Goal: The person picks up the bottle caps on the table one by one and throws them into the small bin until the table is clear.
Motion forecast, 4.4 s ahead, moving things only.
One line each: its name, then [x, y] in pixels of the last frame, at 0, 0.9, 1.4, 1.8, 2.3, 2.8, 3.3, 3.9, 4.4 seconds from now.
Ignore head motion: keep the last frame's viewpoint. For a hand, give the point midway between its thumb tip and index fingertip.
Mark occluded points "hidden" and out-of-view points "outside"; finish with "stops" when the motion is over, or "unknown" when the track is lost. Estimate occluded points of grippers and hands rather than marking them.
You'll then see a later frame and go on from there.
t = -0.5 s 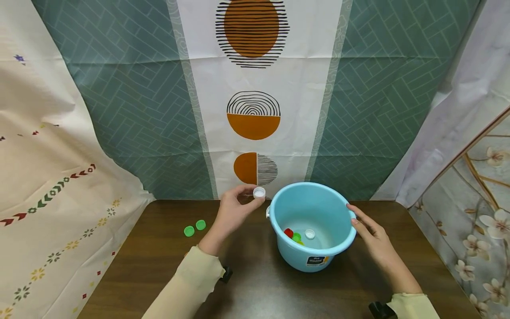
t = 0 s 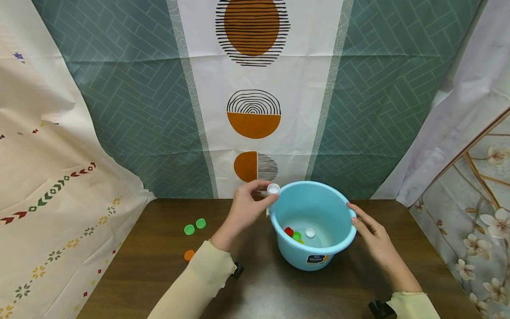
white bottle cap: [273, 189] [300, 188] [313, 188] [315, 187] [296, 223] stops
left hand: [273, 191] [301, 190] [312, 190] [314, 188] [313, 188] [306, 186] [281, 183] [242, 191] [214, 210]

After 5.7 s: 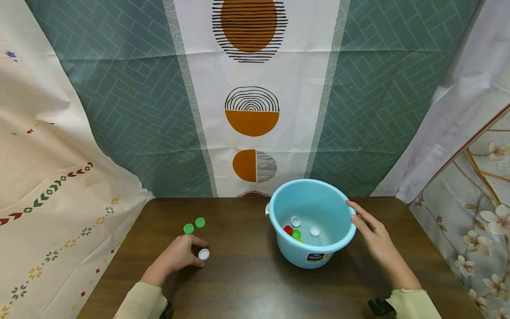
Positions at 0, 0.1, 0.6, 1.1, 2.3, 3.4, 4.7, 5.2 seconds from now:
white bottle cap: [204, 254] [204, 254] [203, 253] [207, 246] [222, 218] [245, 192] [293, 181] [306, 181]
left hand: [203, 257] [203, 257] [202, 258] [206, 249] [221, 220] [245, 194] [294, 183] [306, 183]

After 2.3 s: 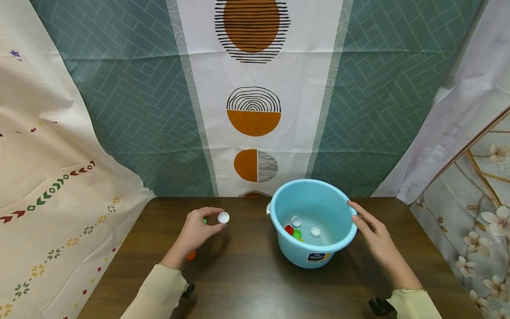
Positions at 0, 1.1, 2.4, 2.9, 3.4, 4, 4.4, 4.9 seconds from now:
white bottle cap: [223, 217] [247, 191] [295, 181] [307, 181] [315, 182] [311, 235] stops
left hand: [222, 219] [246, 194] [295, 183] [308, 184] [315, 184] [315, 182] [311, 183] [280, 179]

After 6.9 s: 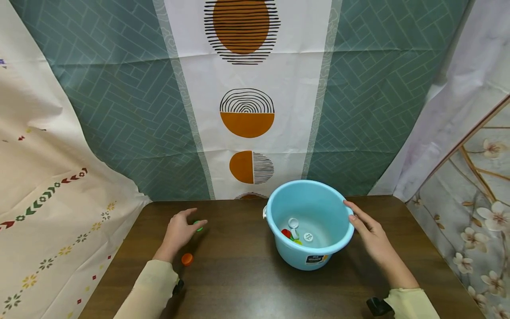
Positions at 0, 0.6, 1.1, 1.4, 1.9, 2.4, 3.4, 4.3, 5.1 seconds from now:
green bottle cap: [200, 229] [200, 229] [197, 225] [198, 226] [198, 227] [204, 220] [219, 201] [242, 186] [267, 183]
left hand: [198, 215] [198, 221] [196, 226] [196, 227] [196, 228] [201, 221] [219, 200] [242, 186] [268, 184]

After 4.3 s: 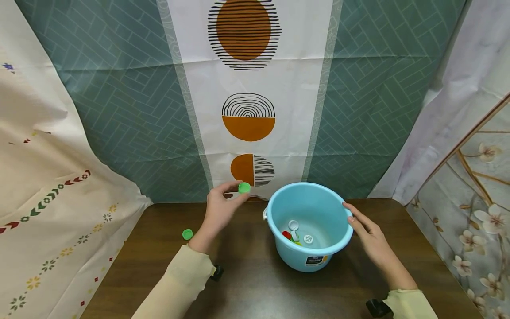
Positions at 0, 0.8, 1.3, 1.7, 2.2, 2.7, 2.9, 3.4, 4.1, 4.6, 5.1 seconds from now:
green bottle cap: [245, 188] [269, 186] [287, 188] [300, 188] [309, 187] [313, 226] stops
left hand: [243, 188] [270, 187] [287, 189] [300, 190] [309, 189] [311, 188] [310, 188] [307, 187] [274, 182] [231, 187] [198, 201]

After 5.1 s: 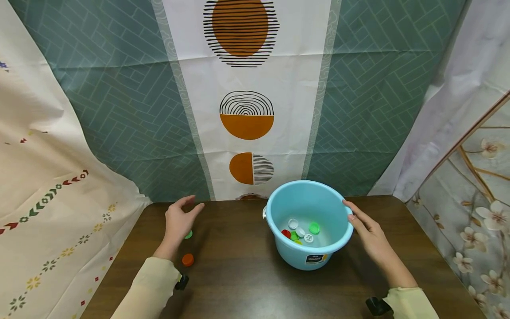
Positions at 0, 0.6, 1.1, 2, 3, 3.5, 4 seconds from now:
green bottle cap: [189, 235] [189, 235] [189, 235] [186, 232] [206, 211] [216, 201] [231, 193]
left hand: [197, 200] [186, 219] [186, 227] [184, 235] [205, 212] [217, 200] [232, 192]

